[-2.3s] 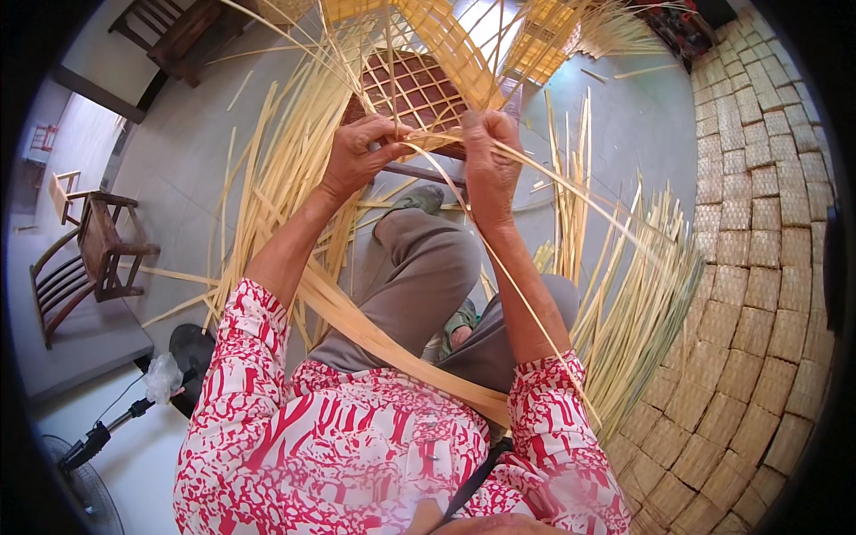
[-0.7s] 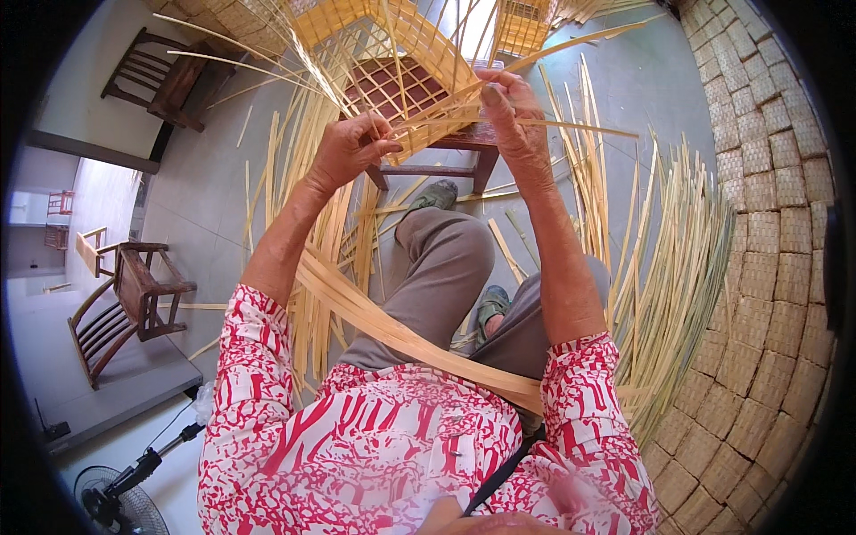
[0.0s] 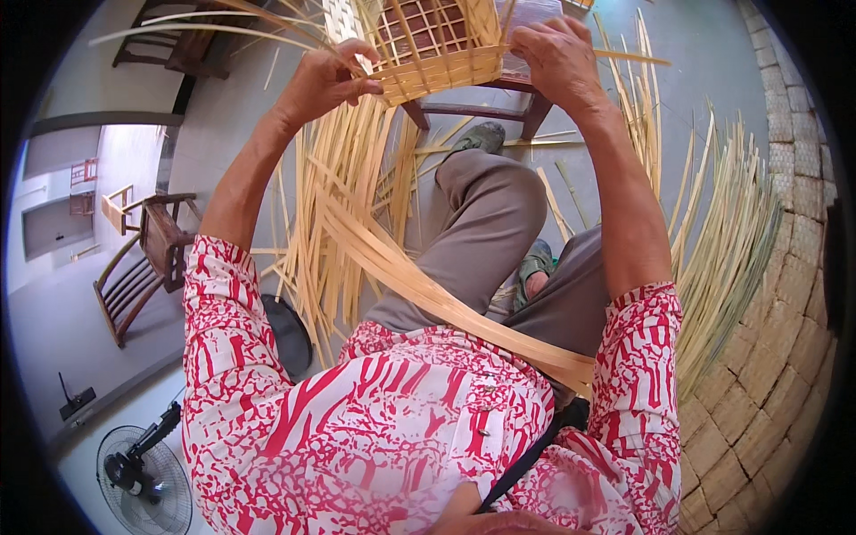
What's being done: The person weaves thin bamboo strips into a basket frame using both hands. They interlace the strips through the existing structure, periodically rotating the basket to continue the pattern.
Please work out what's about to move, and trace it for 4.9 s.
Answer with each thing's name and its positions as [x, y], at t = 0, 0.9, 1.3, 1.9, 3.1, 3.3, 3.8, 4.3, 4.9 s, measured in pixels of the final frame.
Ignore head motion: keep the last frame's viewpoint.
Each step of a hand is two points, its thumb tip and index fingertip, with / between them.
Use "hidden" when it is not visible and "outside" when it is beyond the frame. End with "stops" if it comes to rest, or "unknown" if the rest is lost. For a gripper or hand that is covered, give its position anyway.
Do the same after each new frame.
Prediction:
woven bamboo basket: [425, 33] [437, 48] [437, 61] [438, 58] [428, 36] [439, 17] [455, 3] outside outside
thin bamboo strip: [562, 52] [569, 82] [580, 90] [570, 81] [450, 75] [464, 54] [499, 75] [502, 116] [505, 67]
left hand: [378, 87]/[375, 67] [354, 32]/[349, 10] [383, 59]/[373, 44] [456, 76]/[456, 68] [426, 86]/[420, 74] [418, 76]/[409, 72] [421, 80]/[409, 74] [428, 79]/[416, 70] [436, 78]/[424, 65]
right hand: [523, 40]/[520, 41] [503, 69]/[499, 68] [494, 65]/[497, 69] [484, 78]/[482, 75] [446, 73]/[483, 67] [479, 58]/[479, 46] [511, 54]/[496, 54] [427, 72]/[409, 45] [477, 47]/[469, 47]

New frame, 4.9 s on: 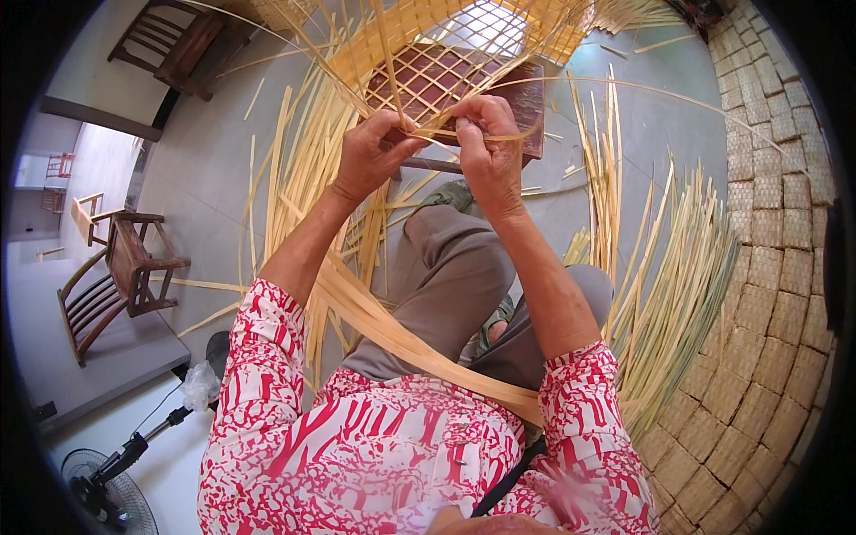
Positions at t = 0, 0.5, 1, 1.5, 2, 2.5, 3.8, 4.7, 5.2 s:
woven bamboo basket: [448, 56] [455, 45] [449, 49] [440, 59] [459, 54] [455, 65] [461, 57] [456, 56] [471, 44]
thin bamboo strip: [488, 136] [483, 126] [623, 118] [546, 138] [524, 135] [517, 136] [540, 80] [555, 96] [569, 125]
left hand: [423, 140]/[414, 126] [429, 130]/[418, 125] [428, 122]/[411, 115] [424, 125]/[413, 123] [417, 130]/[405, 129] [408, 122]/[400, 123] [412, 111]/[407, 110] [443, 122]/[453, 103] [450, 110]/[448, 106]
right hand: [467, 118]/[459, 117] [536, 114]/[518, 140] [753, 135]/[698, 135] [652, 151]/[636, 148] [626, 160]/[610, 157] [638, 161]/[621, 159] [492, 89]/[496, 86] [489, 83]/[482, 90] [510, 90]/[501, 89]

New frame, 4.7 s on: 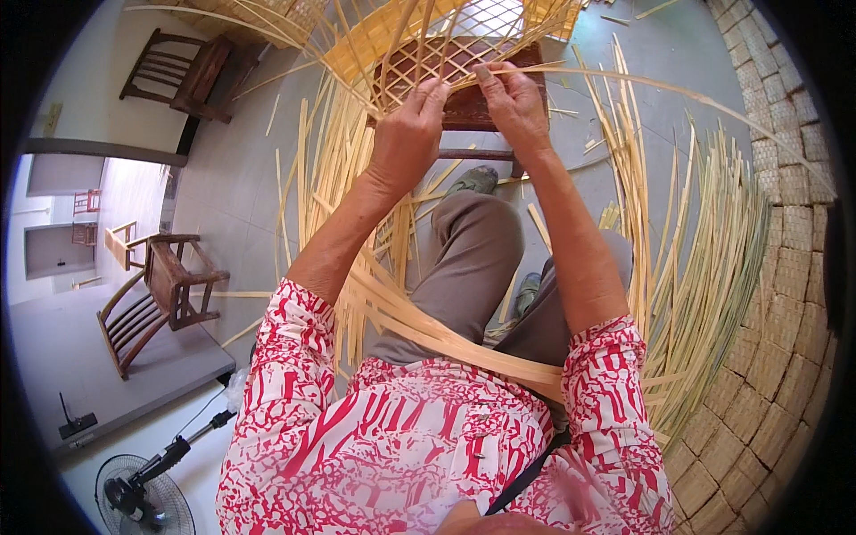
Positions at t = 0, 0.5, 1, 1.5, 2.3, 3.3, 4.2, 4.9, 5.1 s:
woven bamboo basket: [441, 47] [454, 33] [436, 33] [441, 30] [451, 36] [431, 37] [452, 59] [455, 60] [456, 51]
thin bamboo strip: [548, 70] [569, 97] [540, 63] [568, 113] [570, 113] [554, 91] [541, 229] [512, 276] [507, 261]
left hand: [441, 114]/[447, 94] [447, 101]/[444, 97] [451, 117]/[447, 113] [447, 117]/[442, 114] [434, 114]/[431, 113] [437, 90]/[434, 67] [428, 131]/[420, 104] [459, 113]/[458, 108] [455, 110]/[455, 104]
right hand: [480, 67]/[476, 76] [502, 71]/[494, 72] [473, 84]/[471, 81] [464, 79]/[467, 83] [529, 74]/[494, 74] [481, 74]/[465, 56] [523, 87]/[515, 93] [513, 89]/[507, 91] [504, 105]/[504, 92]

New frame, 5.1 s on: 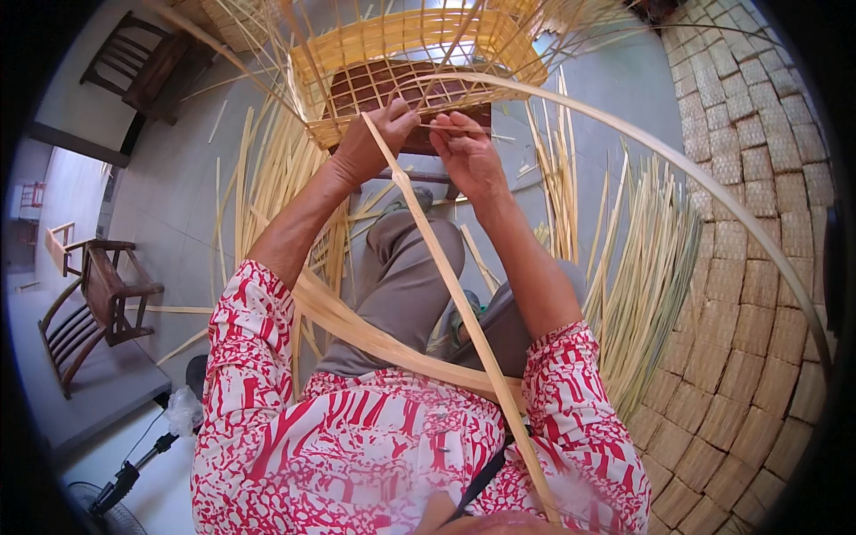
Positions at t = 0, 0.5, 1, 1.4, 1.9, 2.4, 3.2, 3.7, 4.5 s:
woven bamboo basket: [415, 74] [404, 65] [413, 65] [408, 81] [403, 65] [397, 102] [407, 112] [401, 117] [408, 101]
thin bamboo strip: [448, 274] [464, 126] [470, 111] [543, 155] [477, 105] [416, 114] [435, 126] [428, 107] [555, 141]
left hand: [406, 130]/[408, 124] [427, 107]/[424, 103] [427, 102]/[423, 100] [413, 113]/[418, 100] [416, 83]/[405, 94] [383, 114]/[377, 117] [408, 141]/[427, 126] [418, 124]/[423, 115] [432, 114]/[430, 108]
right hand: [451, 128]/[452, 115] [457, 99]/[451, 75] [481, 111]/[470, 105] [455, 102]/[451, 99] [480, 111]/[481, 101] [444, 121]/[449, 115] [459, 130]/[457, 126] [431, 118]/[439, 116] [491, 122]/[477, 123]

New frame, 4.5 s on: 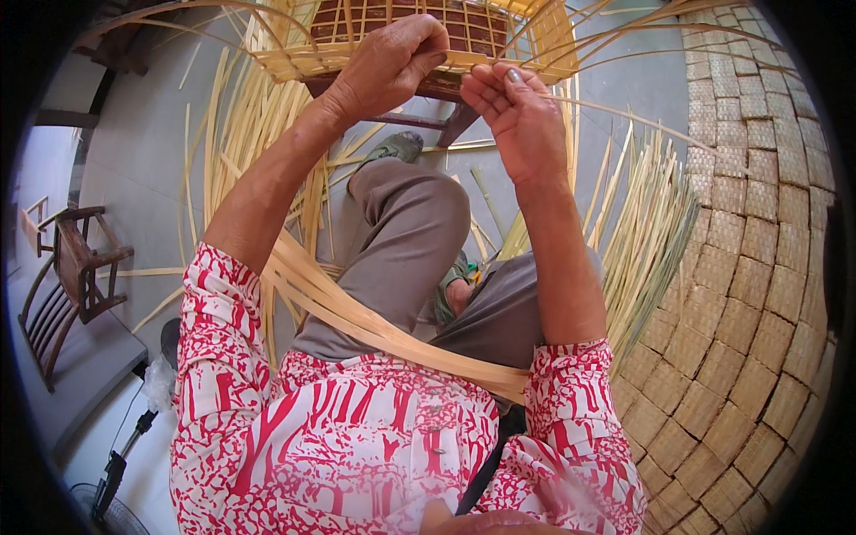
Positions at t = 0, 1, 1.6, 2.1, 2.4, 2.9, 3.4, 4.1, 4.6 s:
woven bamboo basket: [415, 33] [406, 34] [417, 46] [421, 39] [425, 65] [428, 79] [444, 49] [429, 24] [421, 30]
thin bamboo strip: [588, 104] [589, 108] [476, 44] [468, 68] [463, 84] [447, 80] hidden hidden hidden
left hand: [443, 51]/[442, 43] [444, 51]/[445, 47] [423, 42]/[423, 46] [454, 45]/[444, 41] [457, 56]/[449, 56] [459, 44]/[456, 39] [322, 108]/[321, 98] [288, 26]/[281, 7] [279, 33]/[273, 9]
right hand: [514, 69]/[497, 68] [503, 63]/[485, 60] [492, 54]/[497, 29] [483, 73]/[491, 75] [479, 86]/[482, 84] [467, 70]/[472, 82] [487, 66]/[478, 77] [510, 73]/[497, 86] [501, 64]/[489, 75]

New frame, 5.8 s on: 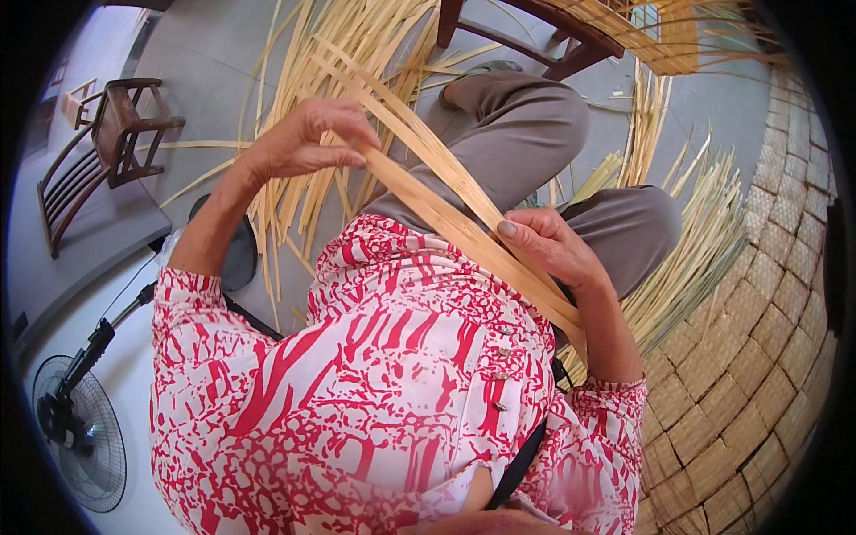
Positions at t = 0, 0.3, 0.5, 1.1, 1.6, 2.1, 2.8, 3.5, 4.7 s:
woven bamboo basket: [642, 24] [642, 24] [642, 24] [642, 24] [642, 24] [642, 24] [642, 24] outside [709, 18]
bundle of bamboo strips: [461, 230] [462, 231] [459, 227] [469, 244] [452, 253] stops
flat wide bamboo strip: [435, 144] [430, 138] [431, 151] [476, 174] [533, 167] [571, 76] [589, 83] [621, 82] [626, 67]
left hand: [364, 164]/[374, 145] [374, 157]/[382, 142] [408, 145]/[408, 132] [430, 135]/[436, 121] [453, 106]/[477, 92] [466, 26]/[476, 12] [551, 56]/[547, 50] outside outside
right hand: [502, 222]/[495, 250] [499, 227]/[495, 247] [501, 238]/[505, 253] [523, 237]/[521, 244] [593, 253]/[590, 239] [717, 207]/[720, 208] [676, 185]/[682, 197] [631, 91]/[622, 84] [575, 13]/[564, 6]

